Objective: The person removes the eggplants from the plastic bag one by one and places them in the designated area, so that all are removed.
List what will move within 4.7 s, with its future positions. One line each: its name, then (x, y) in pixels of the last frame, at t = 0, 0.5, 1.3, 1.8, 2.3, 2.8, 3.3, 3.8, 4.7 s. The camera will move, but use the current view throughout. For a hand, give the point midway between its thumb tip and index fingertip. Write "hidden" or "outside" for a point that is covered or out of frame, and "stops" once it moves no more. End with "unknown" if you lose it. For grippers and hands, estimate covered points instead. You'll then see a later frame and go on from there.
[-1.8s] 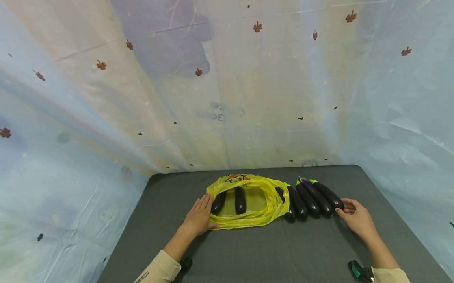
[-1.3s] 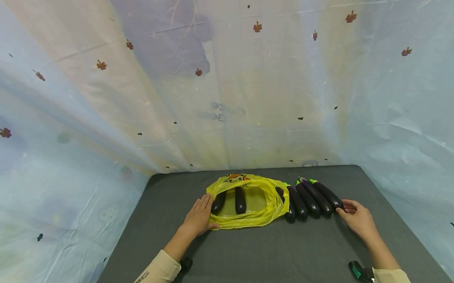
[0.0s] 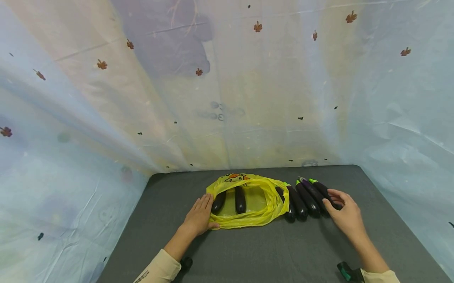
right hand: (324, 197) (308, 197) (281, 201) (267, 204) (255, 206) (248, 207) (244, 207) (241, 207) (238, 207)

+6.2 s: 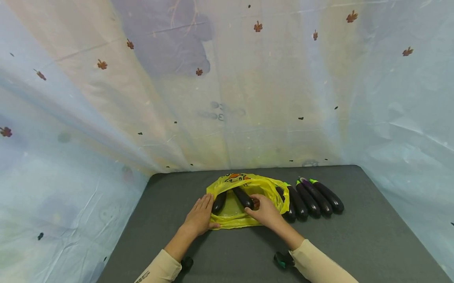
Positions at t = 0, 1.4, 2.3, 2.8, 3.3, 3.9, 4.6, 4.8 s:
dark eggplant with green stem: (243, 197) (256, 205) (267, 201) (281, 198) (293, 193) (308, 188) (324, 184) (329, 184)
right hand: (244, 204) (259, 213) (274, 211) (286, 207) (299, 203) (315, 199) (331, 195) (336, 195)

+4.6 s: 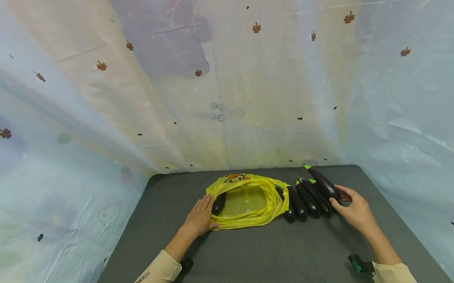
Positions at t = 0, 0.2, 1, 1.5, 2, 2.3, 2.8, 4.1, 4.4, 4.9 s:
dark eggplant with green stem: (323, 183) (328, 183) (339, 187) (338, 190) stops
right hand: (331, 194) (335, 194) (347, 196) (347, 198) (346, 200) (346, 201) (346, 201) (323, 194) (311, 194) (292, 197)

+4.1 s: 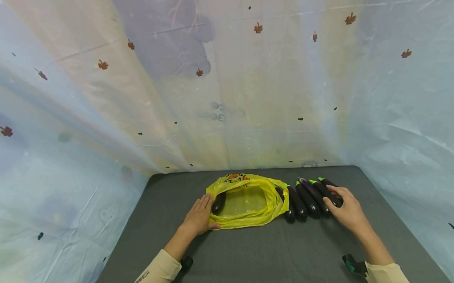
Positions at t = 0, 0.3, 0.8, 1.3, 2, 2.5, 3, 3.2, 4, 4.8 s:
right hand: (324, 194) (311, 194) (292, 197) (273, 201) (254, 204) (241, 205) (232, 206) (228, 206) (219, 206) (215, 206)

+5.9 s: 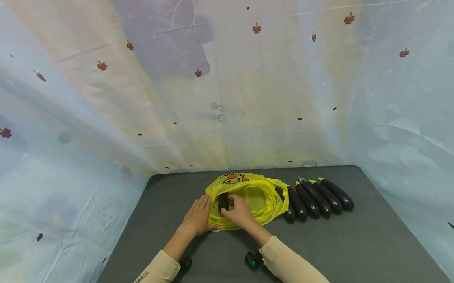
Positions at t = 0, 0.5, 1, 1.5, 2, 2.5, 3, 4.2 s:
long purple eggplant with pale stem: (223, 201) (225, 202) (225, 202) (228, 201) (230, 201) (236, 203) (247, 206) (280, 198)
right hand: (222, 205) (220, 205) (219, 205) (226, 205) (232, 207) (240, 209) (253, 210) (292, 203)

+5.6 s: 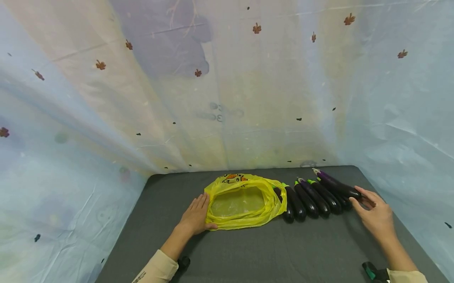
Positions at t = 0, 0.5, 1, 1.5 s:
long purple eggplant with pale stem: (338, 186) (345, 184) (347, 186) (346, 190)
right hand: (351, 193) (357, 191) (359, 193) (359, 198)

